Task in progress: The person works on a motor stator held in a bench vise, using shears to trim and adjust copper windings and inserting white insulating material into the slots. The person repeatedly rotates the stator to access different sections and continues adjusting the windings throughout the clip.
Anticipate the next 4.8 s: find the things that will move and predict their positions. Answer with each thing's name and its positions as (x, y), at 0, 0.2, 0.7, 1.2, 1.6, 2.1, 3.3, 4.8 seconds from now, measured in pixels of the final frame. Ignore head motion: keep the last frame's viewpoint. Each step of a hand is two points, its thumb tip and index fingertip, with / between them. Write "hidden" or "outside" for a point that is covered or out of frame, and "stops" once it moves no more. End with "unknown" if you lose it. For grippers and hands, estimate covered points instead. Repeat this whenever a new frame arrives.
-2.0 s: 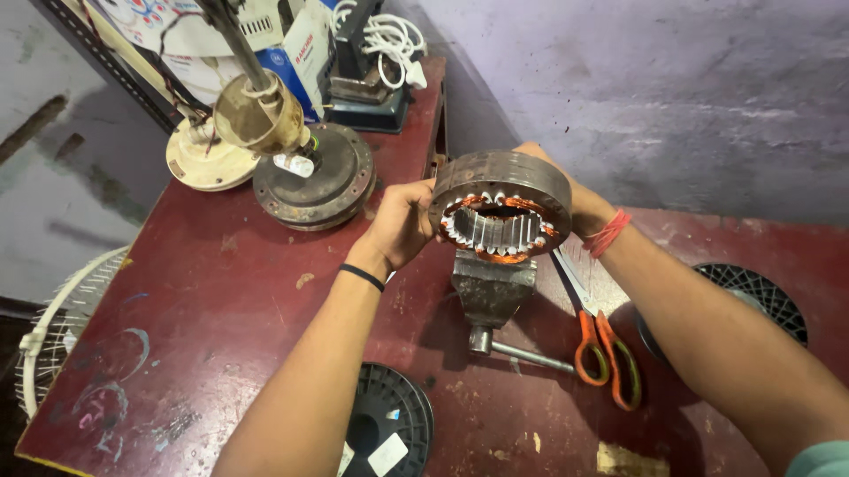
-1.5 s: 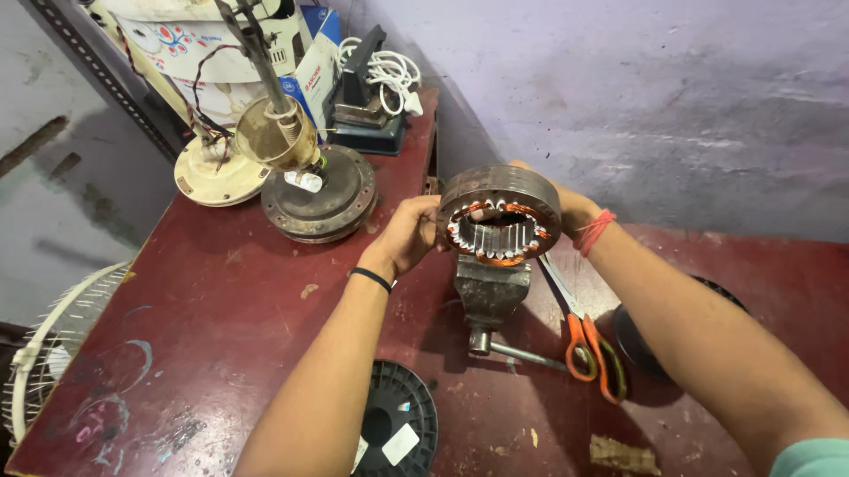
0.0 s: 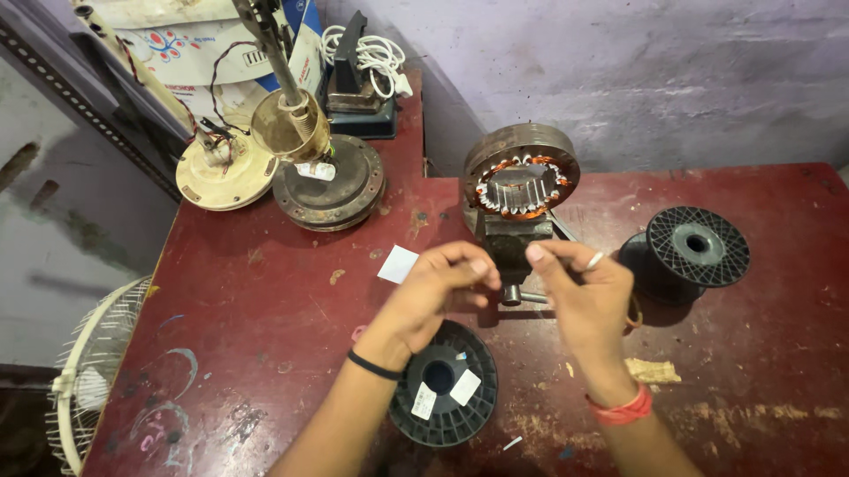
thin copper wire: (515, 269) (518, 298) (486, 269) (467, 262) (460, 271) (476, 279) (467, 278) (462, 260)
left hand: (483, 265)/(491, 269) (500, 299)/(512, 290) (467, 256)/(479, 262) (442, 242)/(451, 253) (448, 246)/(457, 253) (458, 265)/(467, 276) (441, 255)/(446, 269) (470, 261)/(449, 200)
right hand: (536, 253)/(534, 246) (524, 264)/(521, 256) (507, 271)/(498, 268) (487, 286)/(486, 267) (475, 290)/(475, 267) (501, 284)/(500, 277) (487, 287)/(486, 273) (478, 275)/(476, 267)

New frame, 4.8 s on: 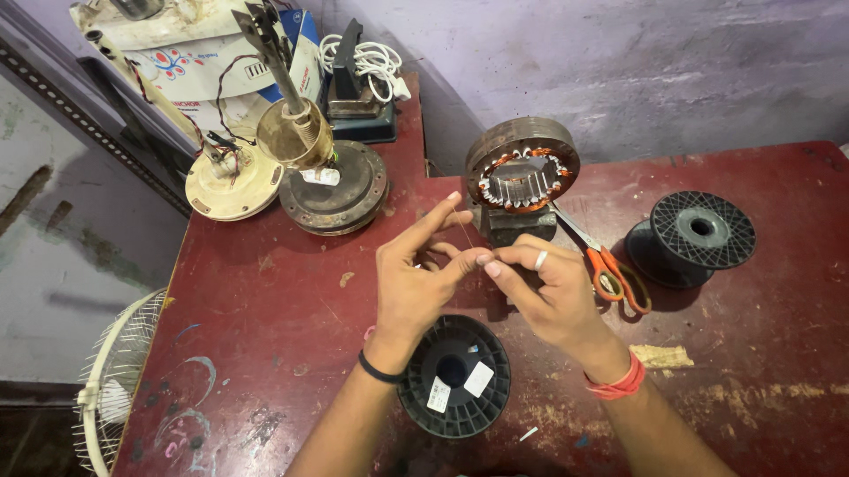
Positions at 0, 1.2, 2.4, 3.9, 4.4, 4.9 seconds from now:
thin copper wire: (475, 252) (474, 255) (503, 240) (482, 234) (485, 238) (498, 245)
left hand: (484, 253)/(459, 193) (436, 220)/(448, 227) (474, 235)/(478, 251) (442, 235)/(462, 195) (474, 230)/(470, 209) (445, 271)/(490, 216)
right hand: (492, 266)/(490, 259) (515, 246)/(501, 231) (524, 238)/(518, 231) (491, 233)/(493, 232) (495, 237)/(497, 234) (511, 239)/(516, 240)

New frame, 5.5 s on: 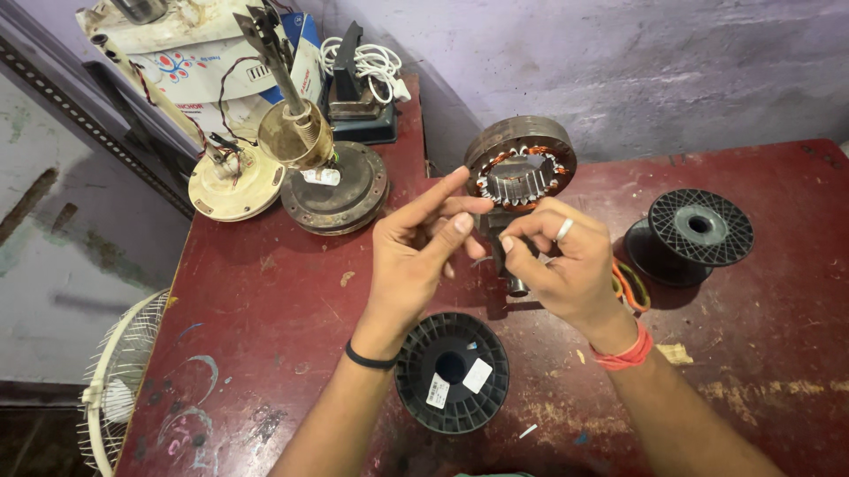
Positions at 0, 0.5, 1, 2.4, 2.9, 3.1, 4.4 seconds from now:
thin copper wire: (494, 240) (506, 245) (510, 241) (555, 243) (560, 260) (553, 251) (516, 190)
left hand: (463, 224)/(464, 171) (470, 274)/(493, 250) (459, 281)/(465, 154) (502, 237)/(520, 251) (550, 246)/(568, 239) (542, 237)/(556, 239) (499, 210)/(502, 152)
right hand: (508, 240)/(512, 239) (528, 230)/(528, 227) (519, 239)/(526, 238) (587, 234)/(576, 245) (580, 267)/(565, 254) (568, 259)/(554, 251) (520, 190)/(527, 187)

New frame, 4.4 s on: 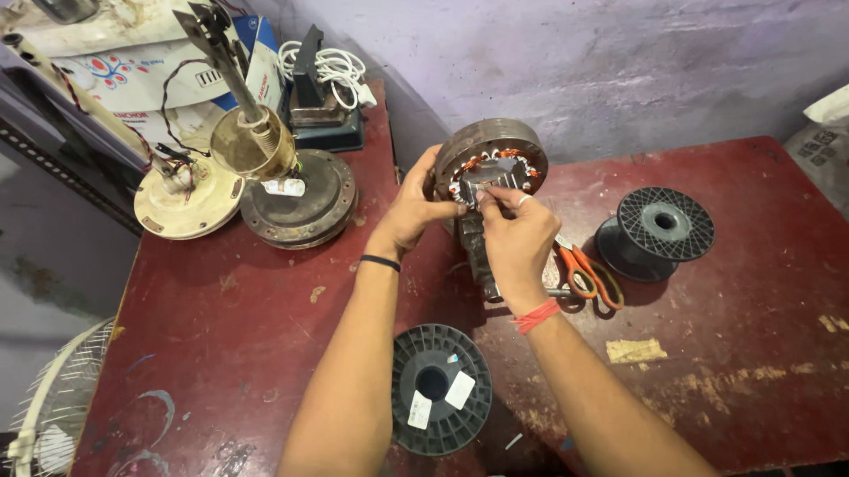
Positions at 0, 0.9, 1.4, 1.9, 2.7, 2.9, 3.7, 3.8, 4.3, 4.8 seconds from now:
thin copper wire: (479, 193) (480, 208) (483, 206) (519, 204) (498, 221) (482, 220) (471, 236) (476, 234) (473, 230) (483, 218)
left hand: (463, 215)/(463, 155) (471, 215)/(465, 158) (469, 210)/(462, 159) (439, 167)/(447, 142) (487, 231)/(490, 220) (470, 221)/(467, 211) (464, 221)/(463, 217) (467, 227)/(467, 222) (457, 215)/(457, 218) (452, 199)/(463, 206)
right hand: (482, 194)/(489, 190) (487, 208)/(492, 204) (491, 207)/(497, 201) (530, 208)/(533, 197) (507, 233)/(506, 212) (499, 227)/(493, 219) (533, 204)/(489, 234) (527, 203)/(490, 214) (495, 240)/(489, 236) (519, 227)/(505, 231)

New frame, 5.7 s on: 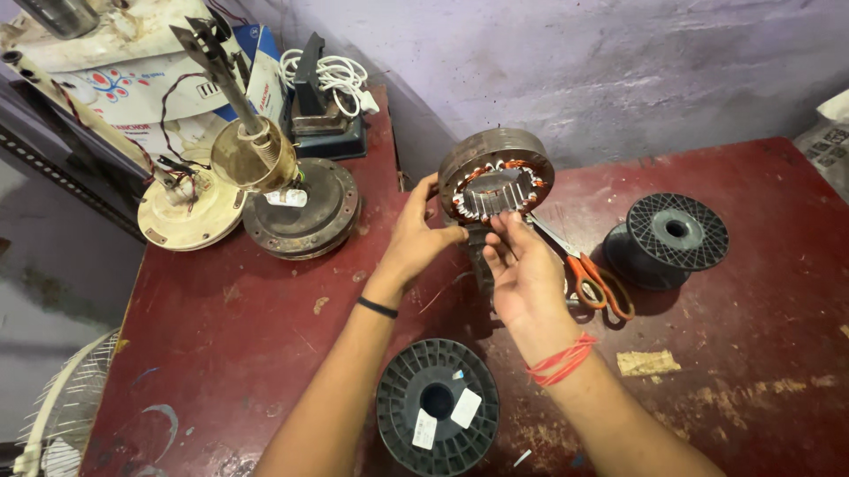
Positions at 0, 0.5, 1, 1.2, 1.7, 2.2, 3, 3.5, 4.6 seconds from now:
left hand: (466, 234)/(449, 175) (474, 229)/(469, 181) (473, 229)/(469, 181) (472, 231)/(467, 179) (480, 228)/(473, 180) (481, 220)/(463, 184) (486, 216)/(465, 188) (485, 214)/(455, 192) (479, 219)/(452, 183)
right hand: (515, 219)/(505, 217) (495, 223)/(486, 225) (494, 219)/(482, 229) (495, 219)/(483, 226) (494, 215)/(484, 229) (504, 219)/(497, 236) (506, 135)/(494, 143) (495, 150)/(487, 154) (500, 149)/(488, 154)

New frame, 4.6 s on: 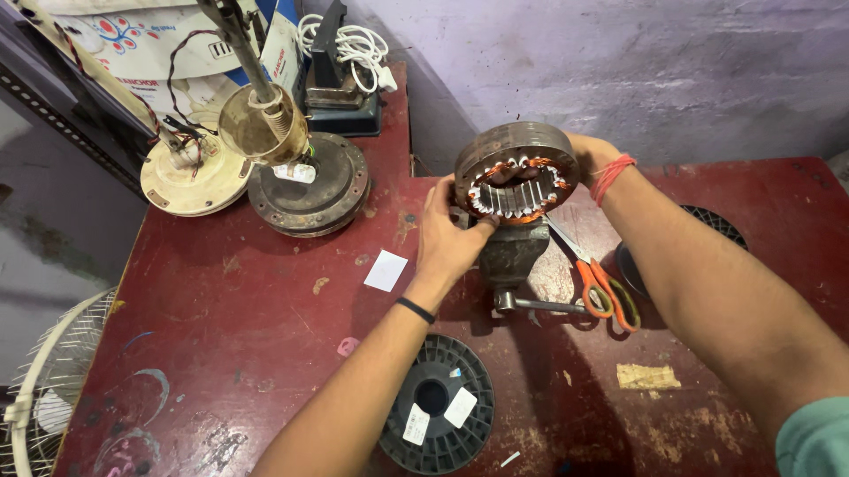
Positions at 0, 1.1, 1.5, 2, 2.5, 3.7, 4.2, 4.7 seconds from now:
left hand: (490, 220)/(467, 179) (490, 227)/(484, 181) (495, 231)/(484, 189) (486, 229)/(478, 190) (485, 226)/(478, 188) (490, 229)/(480, 189) (488, 224)/(473, 186) (490, 222)/(474, 181)
right hand: (520, 147)/(507, 151) (523, 137)/(505, 143) (545, 216)/(570, 164) (515, 241)/(538, 247) (518, 246)/(520, 261) (510, 223)/(539, 165) (506, 226)/(509, 182) (516, 232)/(508, 179)

